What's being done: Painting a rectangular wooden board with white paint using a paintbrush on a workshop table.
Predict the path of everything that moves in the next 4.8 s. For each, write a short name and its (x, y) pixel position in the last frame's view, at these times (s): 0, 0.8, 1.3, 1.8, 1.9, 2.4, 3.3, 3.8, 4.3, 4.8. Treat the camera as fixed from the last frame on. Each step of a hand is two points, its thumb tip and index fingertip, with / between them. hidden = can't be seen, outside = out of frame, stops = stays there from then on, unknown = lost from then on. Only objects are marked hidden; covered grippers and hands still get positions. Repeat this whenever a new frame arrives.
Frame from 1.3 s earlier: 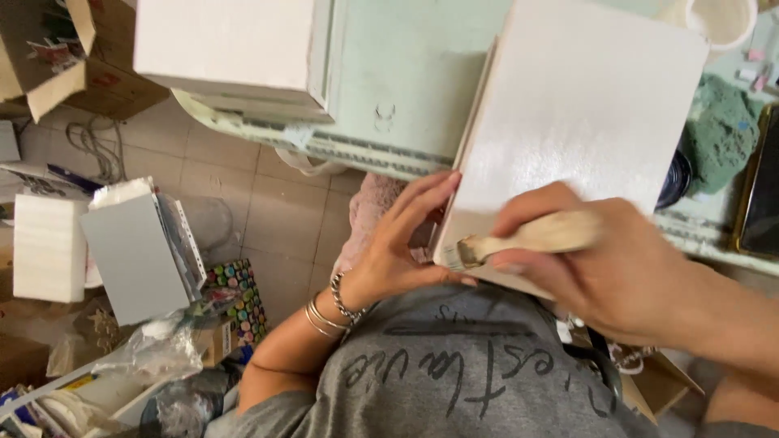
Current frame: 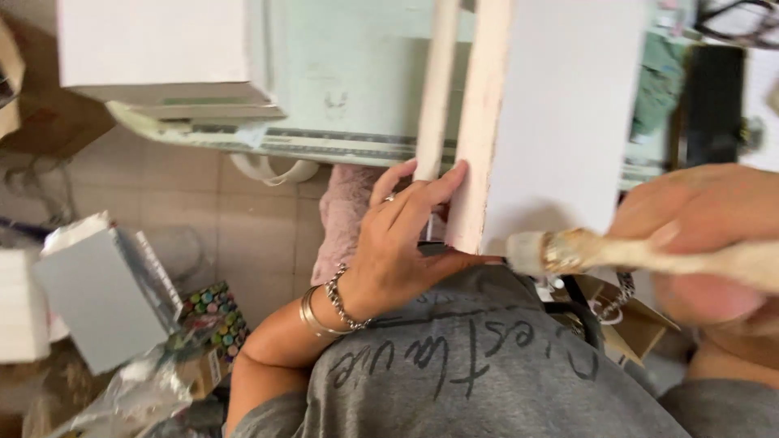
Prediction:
white painted wooden box: (542, 116) (545, 122) (532, 109) (503, 113) (501, 109) (506, 137) (499, 113) (429, 71) (391, 42) (382, 30)
wooden-handled paintbrush: (639, 257) (585, 42) (536, 33) (486, 24) (463, 103) (650, 272) (745, 182) (752, 16) outside outside
left hand: (490, 252)/(455, 171) (505, 272)/(483, 199) (476, 258)/(447, 186) (443, 243)/(404, 171) (443, 247)/(402, 170) (431, 245)/(404, 191) (434, 242)/(388, 174) (383, 195)/(315, 126) (364, 169)/(296, 110) (317, 188)/(253, 157)
right hand: (688, 269)/(644, 230) (619, 15)/(600, 62) unknown

